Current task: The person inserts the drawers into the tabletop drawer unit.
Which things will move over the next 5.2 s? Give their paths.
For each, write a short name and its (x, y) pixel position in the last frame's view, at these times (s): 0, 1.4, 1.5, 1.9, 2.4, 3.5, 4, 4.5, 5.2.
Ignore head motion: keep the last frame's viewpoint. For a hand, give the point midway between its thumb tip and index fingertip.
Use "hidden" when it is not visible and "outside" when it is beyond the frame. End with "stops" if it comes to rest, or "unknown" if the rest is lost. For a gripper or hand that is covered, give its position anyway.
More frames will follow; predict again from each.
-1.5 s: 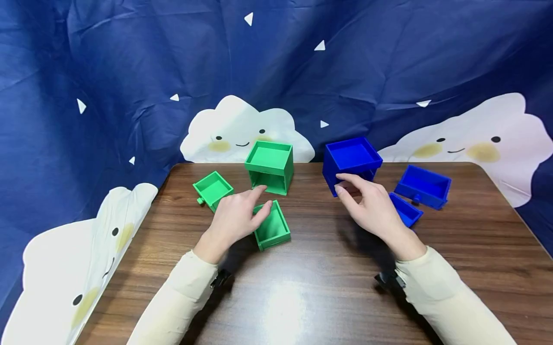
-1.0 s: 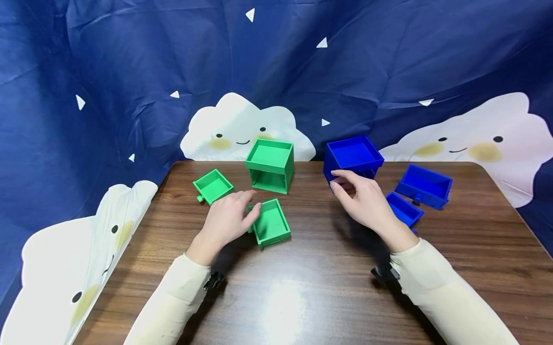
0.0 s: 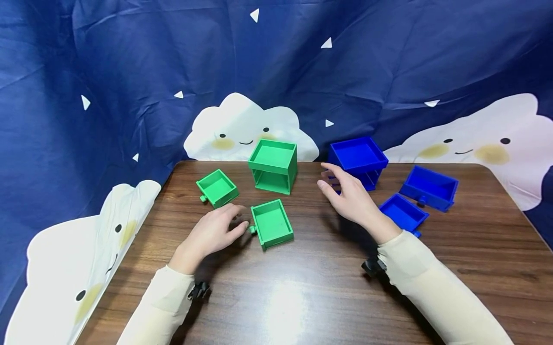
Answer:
left hand: (253, 217) (255, 231) (255, 232) (256, 232) (260, 230) stops
right hand: (327, 173) (309, 164) (309, 163) (305, 160) (303, 155) (296, 153) stops

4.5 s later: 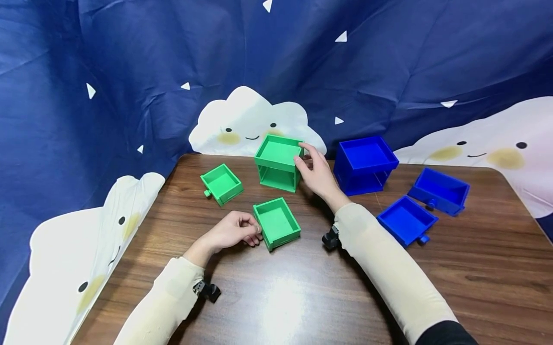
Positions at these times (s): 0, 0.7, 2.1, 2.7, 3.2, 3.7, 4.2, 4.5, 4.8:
small green plastic drawer: (277, 223) (275, 217) (269, 195) (271, 191) (272, 191) (273, 188) stops
left hand: (266, 232) (267, 228) (273, 210) (276, 206) (277, 206) (279, 204) (281, 200) stops

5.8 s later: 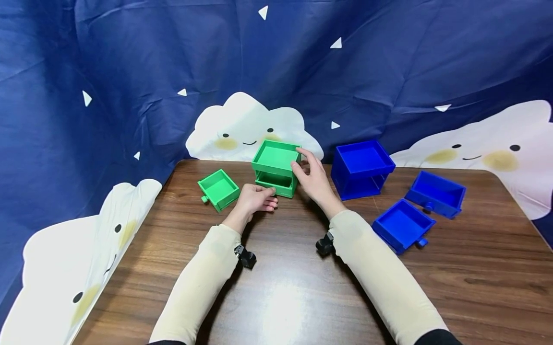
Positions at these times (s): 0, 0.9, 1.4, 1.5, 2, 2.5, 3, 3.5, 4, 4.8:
left hand: (283, 192) (276, 199) (270, 201) (268, 201) (255, 200) (234, 195) (221, 196) (211, 198) (206, 201) (212, 198)

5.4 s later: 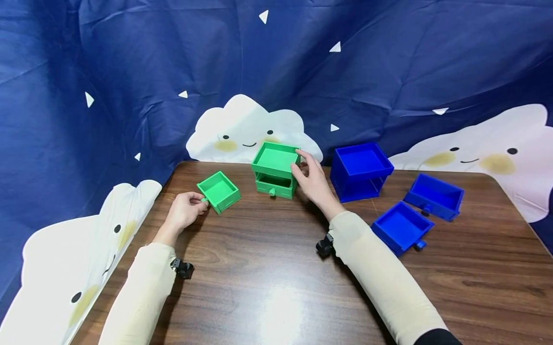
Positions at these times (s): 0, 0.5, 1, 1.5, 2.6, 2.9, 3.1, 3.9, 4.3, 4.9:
small green plastic drawer: (219, 192) (215, 195) (214, 196) (214, 197) (234, 196) (241, 195) (245, 195) (257, 191) (264, 190) (267, 190)
left hand: (213, 202) (212, 205) (213, 206) (212, 209) (233, 209) (240, 209) (245, 209) (257, 206) (264, 205) (268, 204)

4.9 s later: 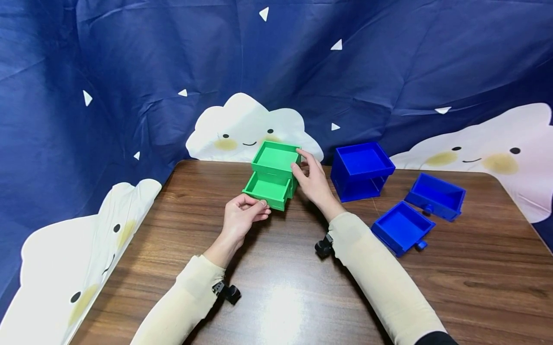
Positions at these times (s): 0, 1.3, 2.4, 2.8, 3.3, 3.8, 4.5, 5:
small green plastic drawer: (267, 190) (270, 186) (272, 179) stops
left hand: (268, 204) (274, 196) (278, 184) (279, 182) (280, 181) (279, 182) (272, 183) (271, 184)

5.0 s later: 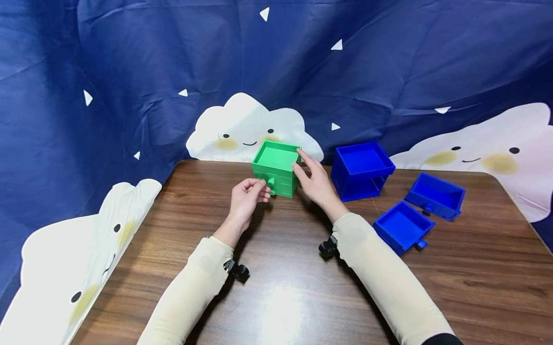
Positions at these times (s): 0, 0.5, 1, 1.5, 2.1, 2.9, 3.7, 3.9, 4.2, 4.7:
left hand: (271, 184) (274, 189) (282, 193) (291, 194) (303, 194) (320, 194) (326, 187) (329, 185) (331, 182) (334, 175)
right hand: (302, 156) (304, 161) (306, 172) (314, 176) (326, 182) (342, 193) (368, 198) (375, 199) (386, 202) (400, 209)

